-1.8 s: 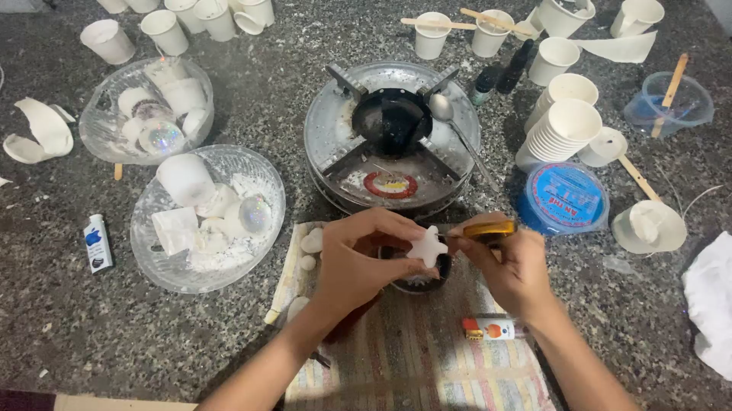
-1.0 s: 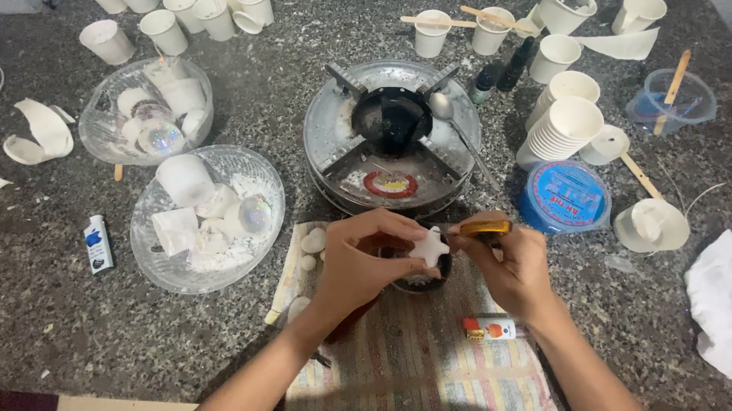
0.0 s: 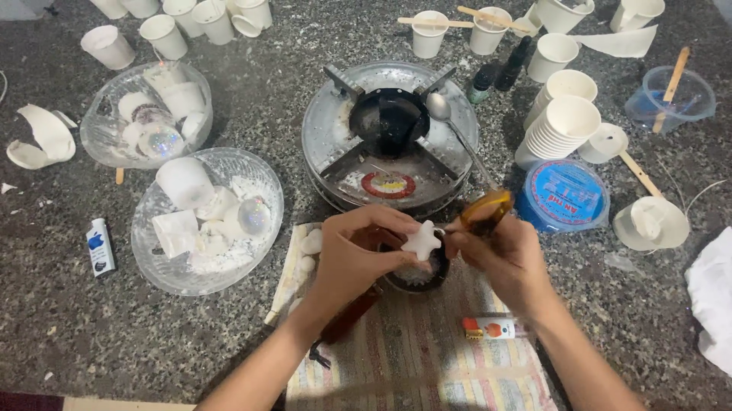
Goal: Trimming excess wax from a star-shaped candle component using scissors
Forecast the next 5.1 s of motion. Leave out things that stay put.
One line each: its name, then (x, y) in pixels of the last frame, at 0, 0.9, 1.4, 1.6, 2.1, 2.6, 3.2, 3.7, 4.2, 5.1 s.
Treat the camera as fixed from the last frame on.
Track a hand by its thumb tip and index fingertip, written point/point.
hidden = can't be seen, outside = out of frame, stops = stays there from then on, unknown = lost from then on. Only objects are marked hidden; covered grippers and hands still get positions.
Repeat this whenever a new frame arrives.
white wax star: (422, 241) (425, 239) (420, 238) (417, 237) (417, 225) (408, 228) (416, 225) (436, 229) (421, 229) (422, 227)
left hand: (425, 258)/(414, 228) (428, 254)/(416, 226) (424, 255)/(415, 225) (420, 253)/(414, 214) (414, 239)/(412, 210) (413, 244)/(411, 197) (414, 237)/(426, 240) (442, 254)/(442, 228) (419, 243)/(420, 210) (413, 240)/(419, 206)
right hand: (451, 233)/(450, 230) (453, 232)/(452, 229) (447, 238)/(448, 233) (443, 238)/(444, 240) (454, 232)/(456, 233) (458, 225)/(456, 223) (447, 256)/(445, 250) (459, 236)/(452, 234) (473, 233)/(464, 227) (451, 233)/(446, 219)

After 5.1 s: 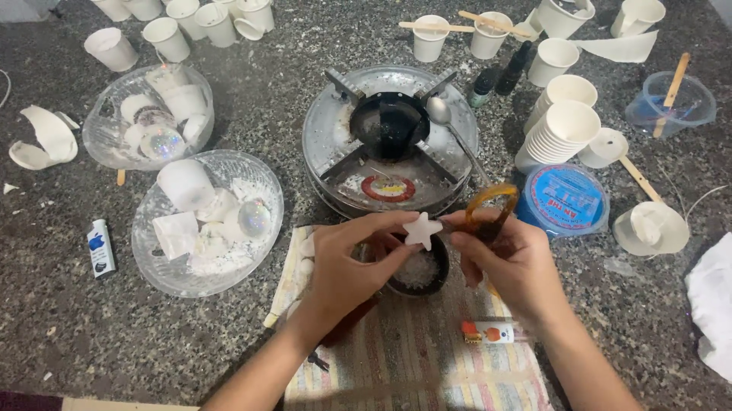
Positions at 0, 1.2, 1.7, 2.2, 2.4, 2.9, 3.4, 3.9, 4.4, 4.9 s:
white wax star: (422, 231) (417, 236) (421, 236) (417, 229) (415, 226) (410, 224) stops
amber-handled scissors: (487, 226) (482, 234) (485, 236) (481, 236) (479, 237) (471, 237) (471, 237) (468, 240) stops
left hand: (414, 244)/(419, 210) (424, 246)/(415, 225) (427, 242)/(424, 219) (421, 234)/(413, 216) (419, 234)/(408, 218) (415, 232)/(403, 220) (418, 231)/(405, 216) (415, 234)/(406, 222) stops
right hand: (451, 237)/(447, 223) (449, 243)/(436, 234) (448, 248)/(438, 236) (448, 243)/(442, 235) (447, 239)/(440, 234) (438, 240)/(435, 237) (441, 236)/(433, 234) (437, 238)/(431, 233) (440, 237)/(433, 238) (439, 249)/(432, 240)

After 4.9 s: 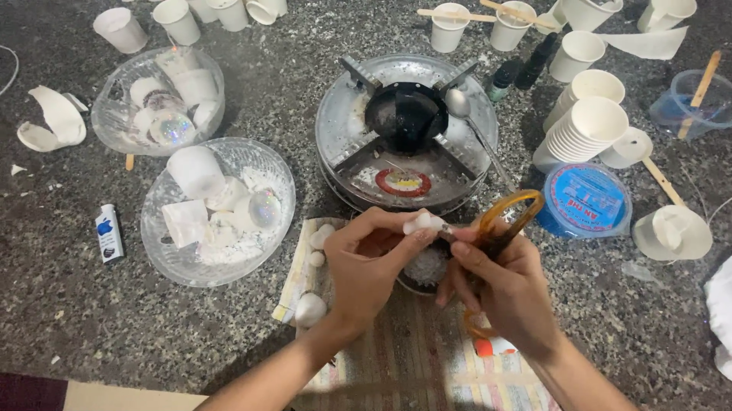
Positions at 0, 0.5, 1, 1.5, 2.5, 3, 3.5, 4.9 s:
left hand: (429, 232)/(420, 220) (429, 233)/(421, 218) (430, 232)/(422, 223) (437, 237)/(427, 217) (429, 228)/(421, 210) (434, 234)/(430, 215) (446, 242)/(439, 222) (441, 240)/(430, 233)
right hand: (457, 249)/(450, 240) (457, 245)/(450, 239) (458, 240)/(453, 238) stops

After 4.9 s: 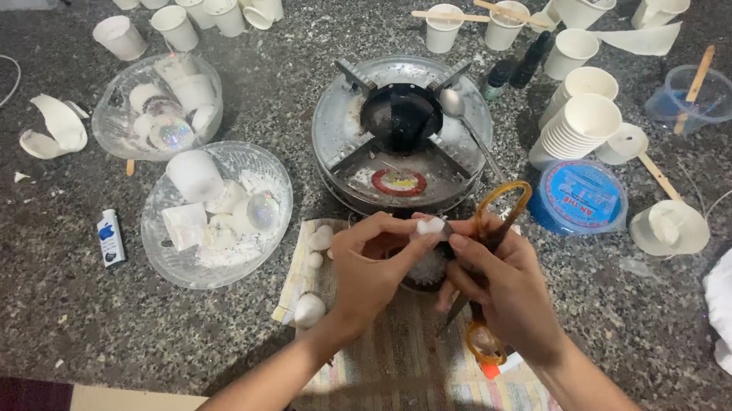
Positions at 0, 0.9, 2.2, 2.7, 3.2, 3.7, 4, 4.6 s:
white wax star: (429, 226) (427, 225) (422, 241) (420, 241) (420, 251) (423, 249) (422, 251) (429, 242)
amber-handled scissors: (486, 244) (485, 245) (488, 235) (481, 249) (482, 252) (481, 253) (477, 252) (502, 236)
left hand: (436, 239)/(426, 232) (434, 238)/(424, 231) (429, 242)/(429, 240) (423, 234)/(426, 240) (429, 247)/(433, 250) (428, 243)/(437, 246) (432, 247)/(437, 255) (433, 246)/(440, 240)
right hand: (454, 238)/(449, 235) (454, 239)/(448, 235) (453, 248)/(443, 243) (443, 262)/(432, 257) (454, 263)/(435, 263) (454, 264)/(438, 264) (452, 265)/(431, 255) (472, 248)/(470, 250)

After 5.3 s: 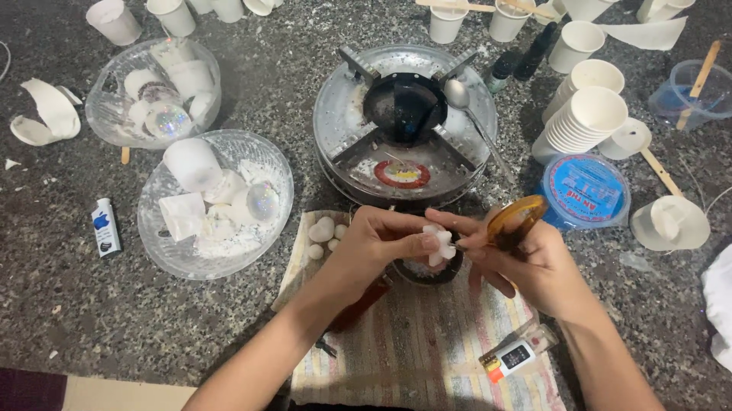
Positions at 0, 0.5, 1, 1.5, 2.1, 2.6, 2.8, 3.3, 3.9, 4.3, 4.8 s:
white wax star: (439, 243) (438, 243) (435, 235) (432, 221) (430, 221) (425, 217) (425, 215) (424, 214) (426, 216) (424, 215) (423, 208)
amber-handled scissors: (508, 233) (505, 231) (508, 232) (510, 225) (504, 228) (509, 225) (511, 224) (500, 236) (501, 242) (491, 245) (503, 225)
left hand: (441, 243)/(444, 253) (443, 238)/(440, 261) (437, 230)/(444, 237) (440, 228)/(435, 207) (432, 225)/(428, 207) (433, 221)/(427, 204) (435, 222)/(434, 200) (426, 217)/(431, 205) (427, 217)/(432, 214) (425, 217)/(429, 213) (432, 221)/(426, 182)
right hand: (474, 249)/(471, 253) (475, 247)/(467, 252) (471, 254)/(467, 254) (471, 235)/(463, 227) (459, 244)/(449, 234) (470, 230)/(465, 221) (466, 225)/(459, 214) (461, 227)/(452, 215) (456, 225)/(453, 226) (455, 226)/(444, 223) (480, 218)/(473, 220)

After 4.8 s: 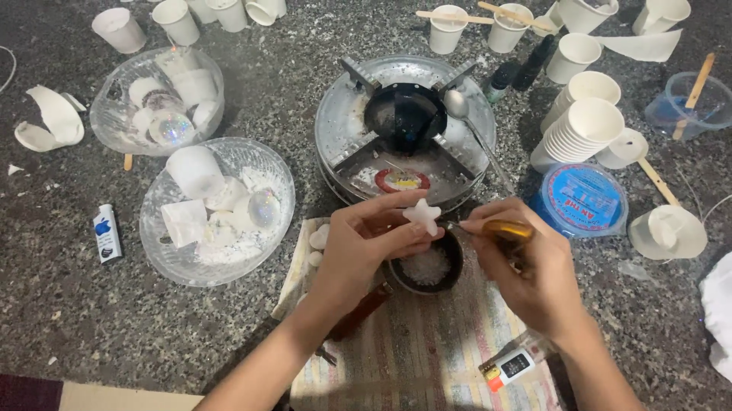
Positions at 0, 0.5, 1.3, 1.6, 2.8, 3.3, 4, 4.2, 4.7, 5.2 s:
white wax star: (422, 216) (437, 233) (431, 264) (430, 273) (319, 287) (319, 287) hidden hidden hidden hidden
amber-handled scissors: (501, 234) (480, 229) (492, 246) (488, 249) (539, 290) (549, 303) (531, 268) (527, 274) (527, 269) (547, 282)
clear lighter with orange top: (514, 364) (514, 364) (514, 364) (514, 364) (514, 364) (514, 364) (514, 364) (506, 373) (508, 383) (508, 383)
small white wax ball: (346, 248) (346, 248) (346, 248) (346, 248) (346, 248) (346, 248) (346, 248) (350, 252) (364, 263) (394, 258)
left hand: (431, 229)/(425, 191) (442, 256)/(442, 212) (453, 299)/(428, 255) (433, 286)/(425, 268) (290, 273)/(306, 262) (224, 265)/(224, 241) (335, 275)/(327, 258) (322, 257)/(330, 250) (367, 287)/(358, 262) (396, 287)/(395, 250)
right hand: (478, 227)/(471, 228) (463, 246)/(464, 213) (441, 263)/(454, 232) (440, 263)/(459, 237) (559, 278)/(542, 269) (565, 312)/(573, 299) (557, 313)/(540, 283) (536, 348)/(537, 279) (546, 318)/(552, 251) (572, 322)/(562, 267)

